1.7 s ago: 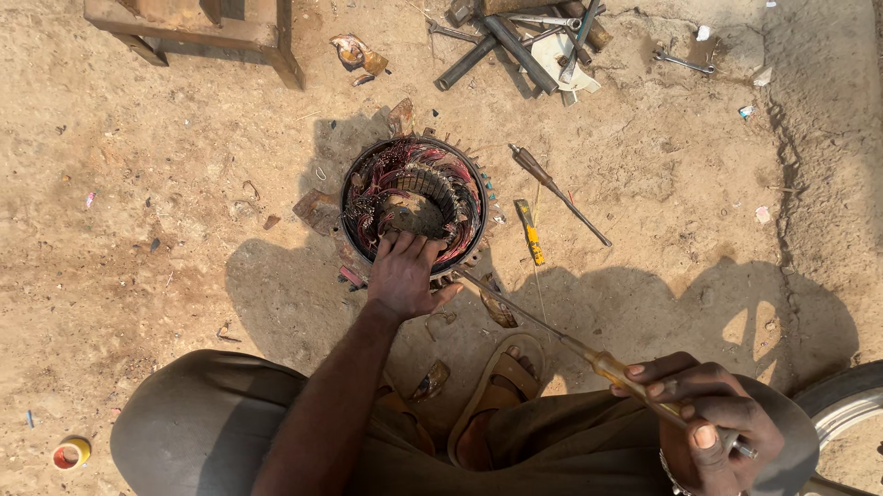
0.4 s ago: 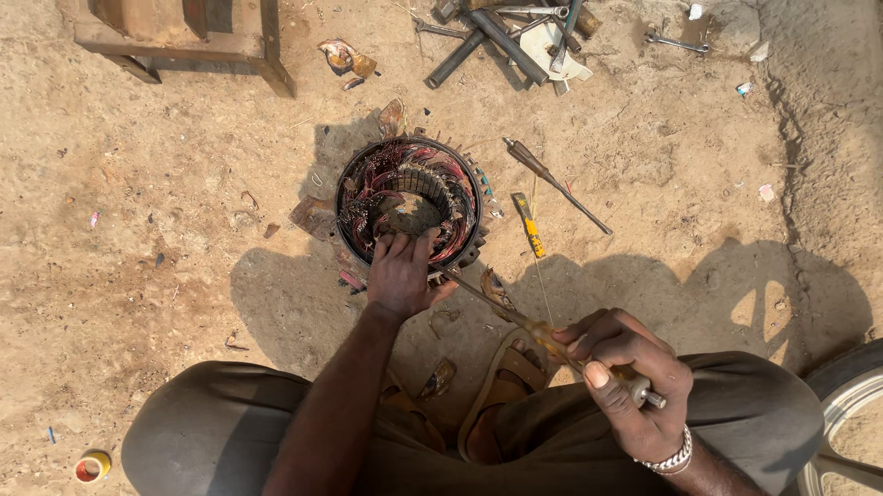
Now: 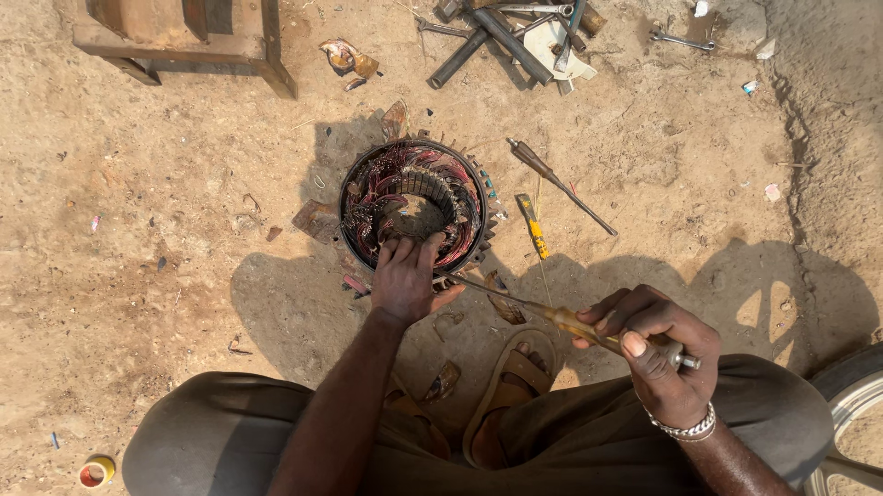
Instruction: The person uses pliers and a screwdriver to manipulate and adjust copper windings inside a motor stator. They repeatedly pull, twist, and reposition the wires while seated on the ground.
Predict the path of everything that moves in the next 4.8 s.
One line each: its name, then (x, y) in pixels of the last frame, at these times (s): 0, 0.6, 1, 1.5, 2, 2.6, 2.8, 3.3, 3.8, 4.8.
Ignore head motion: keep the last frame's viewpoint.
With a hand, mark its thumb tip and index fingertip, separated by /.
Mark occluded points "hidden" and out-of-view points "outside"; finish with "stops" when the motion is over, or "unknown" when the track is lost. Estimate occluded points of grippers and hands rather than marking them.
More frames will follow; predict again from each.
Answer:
long screwdriver with amber handle: (557, 317) (519, 371) (483, 384) (458, 354) (436, 180) (551, 194) (568, 199) (539, 188) (578, 273) (462, 348)
left hand: (460, 287)/(437, 231) (450, 289)/(436, 225) (460, 291)/(435, 223) (461, 289)/(427, 218) (465, 283)/(429, 214) (457, 288)/(438, 233) (458, 286)/(434, 240) (460, 288)/(423, 233) (463, 296)/(445, 268) (463, 285)/(461, 264)
right hand: (634, 342)/(622, 346) (564, 474)/(562, 459) (487, 482)/(496, 474) (458, 453)/(465, 440) (423, 120)/(442, 145) (654, 102)/(643, 135) (689, 124)/(672, 149) (609, 91)/(610, 131) (695, 258)/(669, 280) (466, 397)/(473, 397)

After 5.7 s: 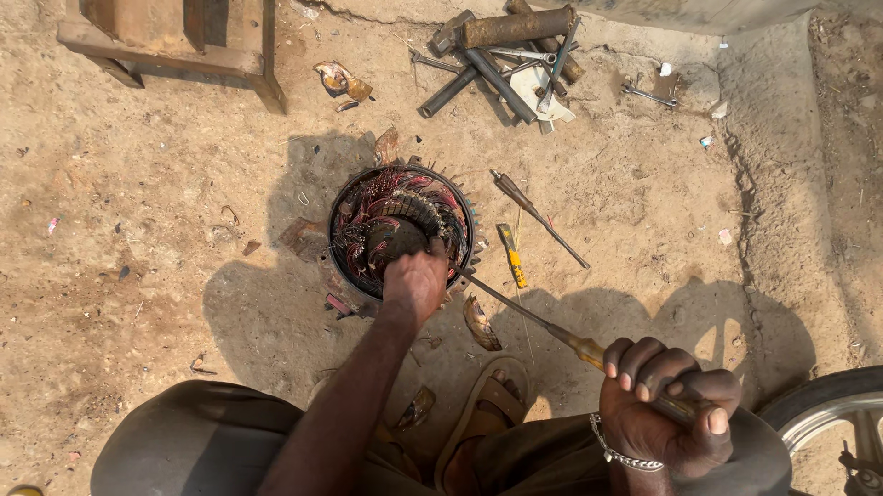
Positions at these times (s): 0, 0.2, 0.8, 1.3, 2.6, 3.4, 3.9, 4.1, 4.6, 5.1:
long screwdriver with amber handle: (582, 349) (563, 333) (562, 317) (482, 218) (375, 156) (352, 178) (376, 188) (416, 183) (555, 264) hidden
left hand: (432, 274)/(433, 238) (436, 271)/(424, 247) (439, 271)/(416, 228) (318, 192)/(300, 202) (303, 208)/(303, 228) (300, 192)/(296, 212) (303, 193)/(298, 205) (306, 200)/(303, 199) (313, 215)/(306, 206) (320, 217)/(311, 208)
right hand: (717, 411)/(675, 398) (670, 385)/(644, 378) (645, 343)/(632, 342) (531, 163)/(523, 186) (407, 82)/(416, 118) (413, 68)/(412, 95) (407, 90)/(416, 115) (516, 74)/(516, 114) (525, 186)/(532, 203) (495, 222)/(491, 190)

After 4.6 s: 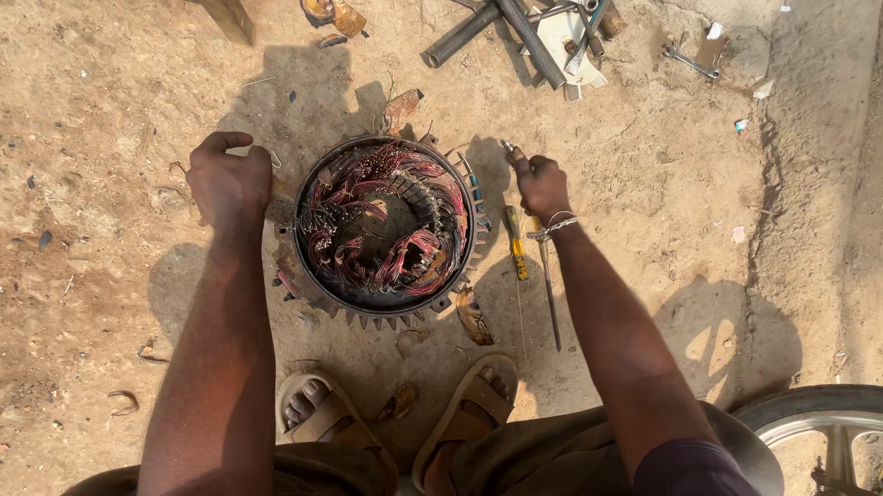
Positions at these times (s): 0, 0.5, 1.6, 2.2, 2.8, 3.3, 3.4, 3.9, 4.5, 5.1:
long screwdriver with amber handle: (544, 255) hidden (449, 253) stops
teal-handled cutting pliers: (476, 197) hidden (475, 168) (419, 164) (426, 172) (428, 176) (426, 179) (432, 175) (420, 179) (428, 181)
left hand: (257, 161)/(248, 147) (267, 164)/(257, 149) (394, 56)/(401, 66) (445, 90)/(450, 80) (462, 114)/(471, 101) (459, 113)/(465, 102) (457, 117)/(466, 106) (455, 117)/(462, 107) (449, 116)/(450, 103) (457, 117)/(460, 107)
right hand: (521, 152)/(526, 171) (478, 182)/(480, 144) (568, 146)/(572, 135) (465, 179)/(465, 172) (464, 179)/(466, 172) (472, 184)/(476, 179) (470, 184)/(473, 180) (461, 187)/(463, 183) (455, 196)/(457, 193) (464, 193)/(466, 191)

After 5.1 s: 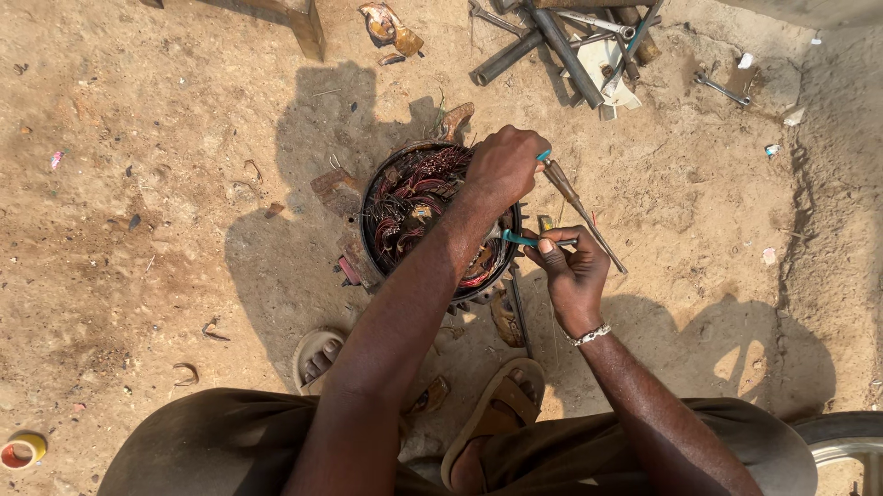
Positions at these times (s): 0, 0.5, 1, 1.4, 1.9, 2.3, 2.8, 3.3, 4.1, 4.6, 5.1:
teal-handled cutting pliers: (506, 227) (497, 220) (522, 179) (516, 173) (486, 197) (496, 186) (484, 178) (593, 195) (507, 187) (476, 206) (483, 208)
left hand: (531, 167)/(535, 158) (524, 170)/(524, 152) (531, 245)/(528, 144) (527, 237)/(524, 147) (492, 200)/(507, 183) (514, 258)/(510, 128) (521, 208)/(495, 156) (453, 206)/(452, 199) (435, 257)/(437, 229) (499, 147)/(493, 123) (505, 168)/(504, 150)
right hand: (539, 240)/(542, 238) (519, 234)/(523, 228) (493, 199)/(521, 164) (496, 188)/(500, 159) (467, 209)/(480, 178) (473, 189)/(493, 151) (457, 159)/(461, 169) (636, 158)/(647, 176) (510, 189)/(514, 153) (507, 215)/(522, 207) (493, 234)/(490, 221)

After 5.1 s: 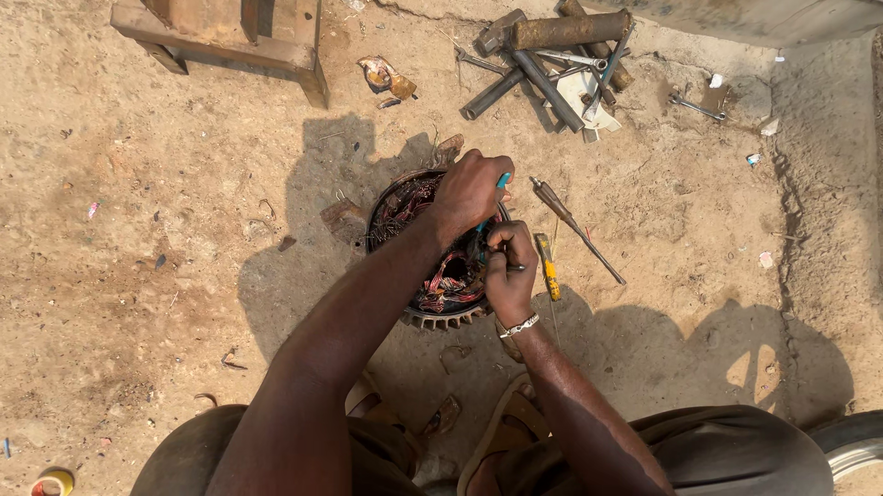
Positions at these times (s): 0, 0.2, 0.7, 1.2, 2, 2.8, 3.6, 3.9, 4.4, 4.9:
teal-handled cutting pliers: (490, 234) (487, 236) (505, 209) (493, 211) (488, 211) (567, 222) (518, 231) (499, 234) (498, 241) (490, 235)
left hand: (507, 196)/(505, 180) (522, 194)/(513, 187) (525, 258)/(510, 180) (519, 256)/(512, 183) (527, 256)/(512, 196) (482, 240)/(485, 235) (456, 259)/(459, 263) (443, 262)/(456, 266) (456, 266)/(449, 257) (457, 260)/(452, 249)
right hand: (502, 257)/(496, 245) (498, 253)/(497, 234) (494, 217)/(500, 194) (477, 217)/(490, 189) (481, 208)/(482, 195) (621, 183)/(611, 191) (528, 229)/(536, 187) (505, 260)/(514, 194) (505, 265)/(507, 209) (506, 266)/(495, 199)

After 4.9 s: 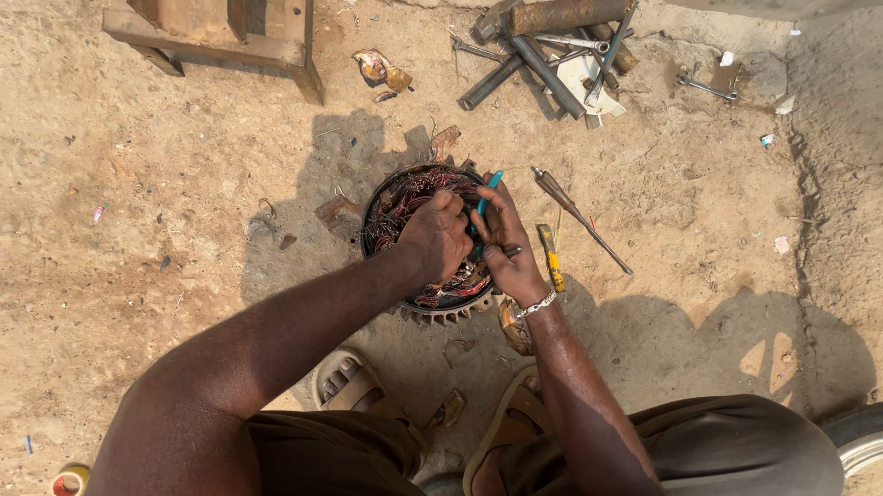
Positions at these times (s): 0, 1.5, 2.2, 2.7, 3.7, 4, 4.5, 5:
long screwdriver with amber handle: (512, 284) (512, 284) (512, 284) (552, 252) (586, 295) (563, 413) (536, 396) (615, 252)
teal-handled cutting pliers: (479, 227) (572, 264) (564, 239) (564, 253) (569, 356) stops
left hand: (448, 255)/(443, 244) (443, 240)/(465, 208) (461, 253)/(483, 229) (468, 253)/(470, 244) (437, 278)/(439, 287) (443, 285)/(447, 284) (446, 273)/(470, 255) (452, 279)/(466, 248)
right hand: (496, 258)/(481, 190) (566, 206)/(581, 222) (539, 271)/(544, 244) (541, 244)/(543, 239) (611, 266)/(598, 282) (573, 452)/(561, 439) (517, 393)/(534, 395) (618, 199)/(608, 240)

